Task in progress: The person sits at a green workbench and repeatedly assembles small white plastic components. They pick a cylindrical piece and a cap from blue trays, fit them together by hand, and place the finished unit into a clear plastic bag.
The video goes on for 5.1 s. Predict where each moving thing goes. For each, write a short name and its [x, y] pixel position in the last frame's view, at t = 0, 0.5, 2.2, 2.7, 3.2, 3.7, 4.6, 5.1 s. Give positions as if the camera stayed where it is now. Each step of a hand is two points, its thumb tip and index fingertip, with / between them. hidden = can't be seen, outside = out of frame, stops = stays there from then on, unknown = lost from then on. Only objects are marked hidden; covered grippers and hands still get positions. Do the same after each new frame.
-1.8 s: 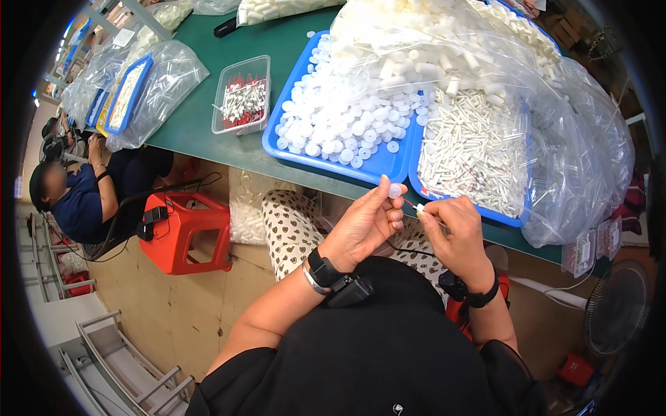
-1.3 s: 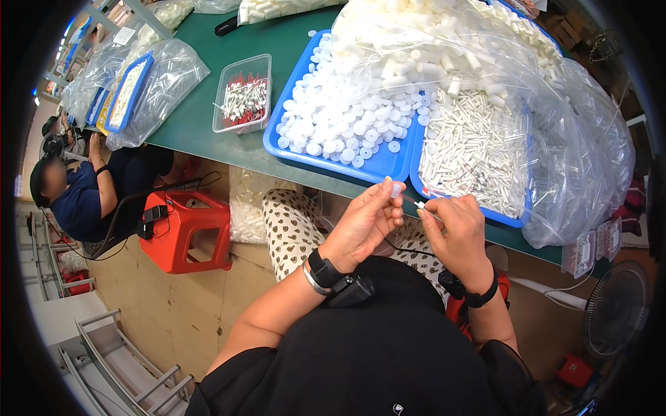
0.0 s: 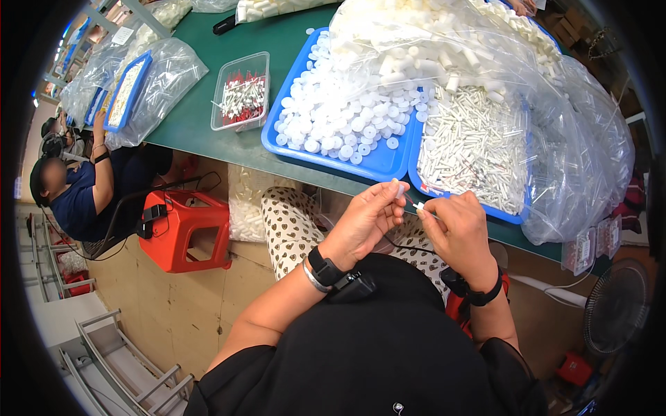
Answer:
translucent round cap: [400, 190] [399, 191] [403, 199] [402, 197] [398, 191] [387, 175] [371, 161] [374, 167]
white pin with red wires: [419, 206] [420, 204] [411, 204] [407, 204] [412, 204] [409, 186] [384, 175] [387, 181]
clear bag of foam cylinders: [424, 41] [424, 41] [424, 41] [424, 41] [424, 41] [424, 41] [417, 6] outside
left hand: [392, 183]/[407, 188] [390, 180]/[407, 188] [398, 194]/[414, 202] [396, 192]/[407, 200] [388, 184]/[401, 183] [377, 170]/[391, 165] [363, 157]/[378, 153] [365, 162]/[380, 160]
right hand: [425, 213]/[431, 215] [424, 210]/[432, 214] [415, 211]/[418, 213] [420, 203]/[422, 201] [453, 170]/[453, 165] [435, 199]/[437, 194] [427, 63]/[433, 51] [398, 27]/[400, 8]

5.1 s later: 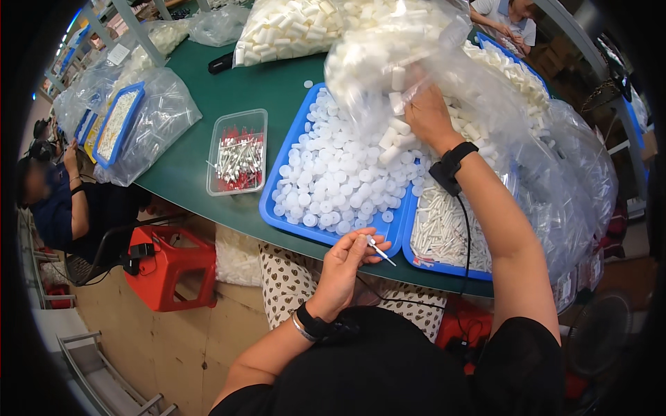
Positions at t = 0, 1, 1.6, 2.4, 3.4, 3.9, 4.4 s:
translucent round cap: [368, 239] [368, 242] [368, 239] [373, 251] [397, 280] [394, 283] [373, 273]
white pin with red wires: [381, 253] [381, 256] [381, 252] [384, 269] [401, 295] [413, 305] [400, 290]
white foam cylinder: hidden hidden hidden [441, 198] [405, 289] [405, 293] [389, 284]
clear bag of foam cylinders: [408, 64] [390, 72] [428, 87] stops
left hand: [361, 237]/[374, 231] [362, 240]/[374, 233] [360, 236]/[371, 231] [362, 248]/[380, 240] [394, 274]/[402, 274] [400, 287]/[405, 273] [387, 269]/[393, 271]
right hand: [398, 91]/[402, 68] [376, 68]/[375, 58] [439, 94]/[447, 91] [430, 210]/[435, 196] [406, 293]/[405, 286] [429, 281]/[429, 273] [503, 240]/[511, 235]

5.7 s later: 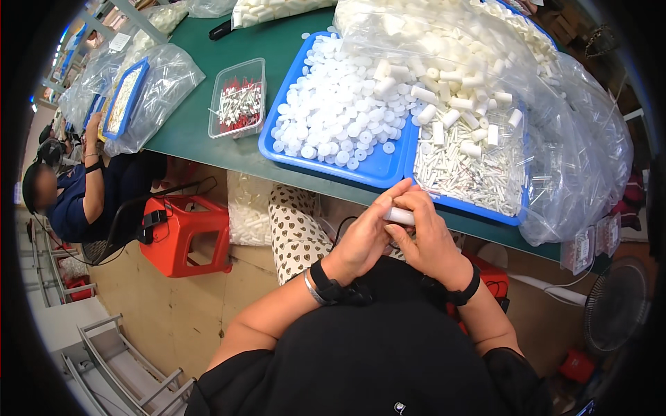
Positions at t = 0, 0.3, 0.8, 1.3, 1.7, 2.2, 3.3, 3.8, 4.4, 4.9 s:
white foam cylinder: [401, 216] [397, 215] [388, 218] [388, 213] [386, 214] [386, 227] [380, 216] [382, 238] hidden hidden
left hand: [387, 198]/[410, 185] [388, 203]/[411, 191] [380, 205]/[399, 190] [373, 198]/[398, 187] [369, 202]/[394, 193] [364, 201]/[397, 197] [354, 196]/[385, 186] [375, 222]/[394, 220] [352, 206]/[361, 204] [387, 159]/[393, 148]
right hand: [395, 221]/[399, 203] [397, 219]/[400, 208] [387, 224]/[390, 209] [386, 219]/[390, 207] [383, 219]/[385, 209] [395, 213]/[379, 237] [379, 224]/[379, 213] [380, 246]/[382, 232] [392, 243]/[393, 236] [461, 176]/[455, 170]

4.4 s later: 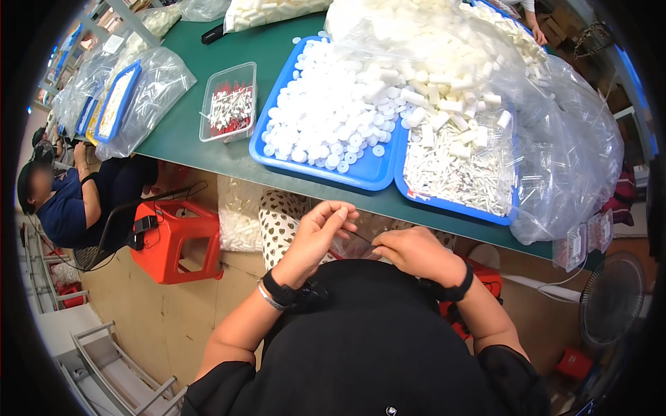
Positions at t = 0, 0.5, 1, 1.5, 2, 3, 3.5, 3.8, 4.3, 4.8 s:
translucent round cap: hidden hidden [392, 165] [380, 190] [381, 194] [386, 195] [382, 192] [371, 183] [373, 180] [397, 192]
white pin with red wires: hidden hidden [444, 178] [409, 202] [409, 201] [402, 208] [400, 201] [391, 189] [396, 186] [407, 198]
left hand: [343, 210]/[352, 208] [377, 162]/[383, 151] [389, 164]/[393, 156] [374, 180]/[391, 182] [369, 181]/[392, 187] [374, 190]/[391, 190] [376, 188]/[388, 183] [367, 180]/[378, 170] [370, 176]/[382, 167] [390, 193]/[402, 178]
right hand: [383, 246]/[384, 239] [452, 178]/[446, 172] [445, 180]/[450, 176] [415, 209]/[420, 205] [414, 208]/[420, 207] [431, 174]/[428, 170] [438, 177]/[437, 176] [434, 177]/[436, 175] [428, 199]/[430, 194] [414, 194]/[406, 208]

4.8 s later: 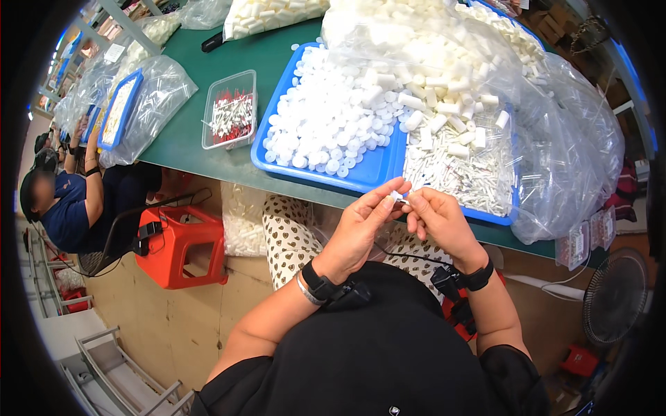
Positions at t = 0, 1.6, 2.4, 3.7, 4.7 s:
white foam cylinder: hidden [404, 209] [390, 208] [391, 216] [374, 217]
left hand: [388, 196]/[400, 182] [393, 204]/[404, 188] [383, 192]/[398, 202] [376, 199]/[399, 183] [364, 197]/[390, 190]
right hand: [412, 197]/[405, 211] [415, 210]/[414, 206] [506, 165]/[509, 155] [386, 226]/[390, 209] [376, 222]/[378, 212]

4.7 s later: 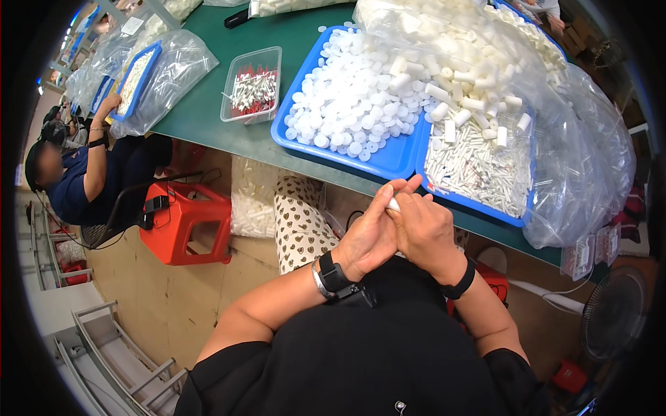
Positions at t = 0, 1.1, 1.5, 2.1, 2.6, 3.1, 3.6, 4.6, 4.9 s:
white foam cylinder: [393, 204] [393, 213] [388, 202] [389, 213] [388, 218] hidden hidden hidden hidden
left hand: [386, 182]/[411, 179] [377, 192]/[407, 186] [366, 181]/[396, 170] [368, 184]/[401, 178] [370, 219]/[388, 228] [377, 187]/[382, 189] [379, 141]/[384, 127] [376, 161]/[395, 162] [381, 165]/[395, 163]
right hand: [394, 210]/[398, 198] [400, 197]/[384, 221] [388, 205]/[385, 205] [394, 204]/[383, 221] [385, 222]/[389, 220] [426, 229]/[426, 223] [490, 186]/[493, 186] [423, 193]/[427, 191] [426, 196]/[429, 194]

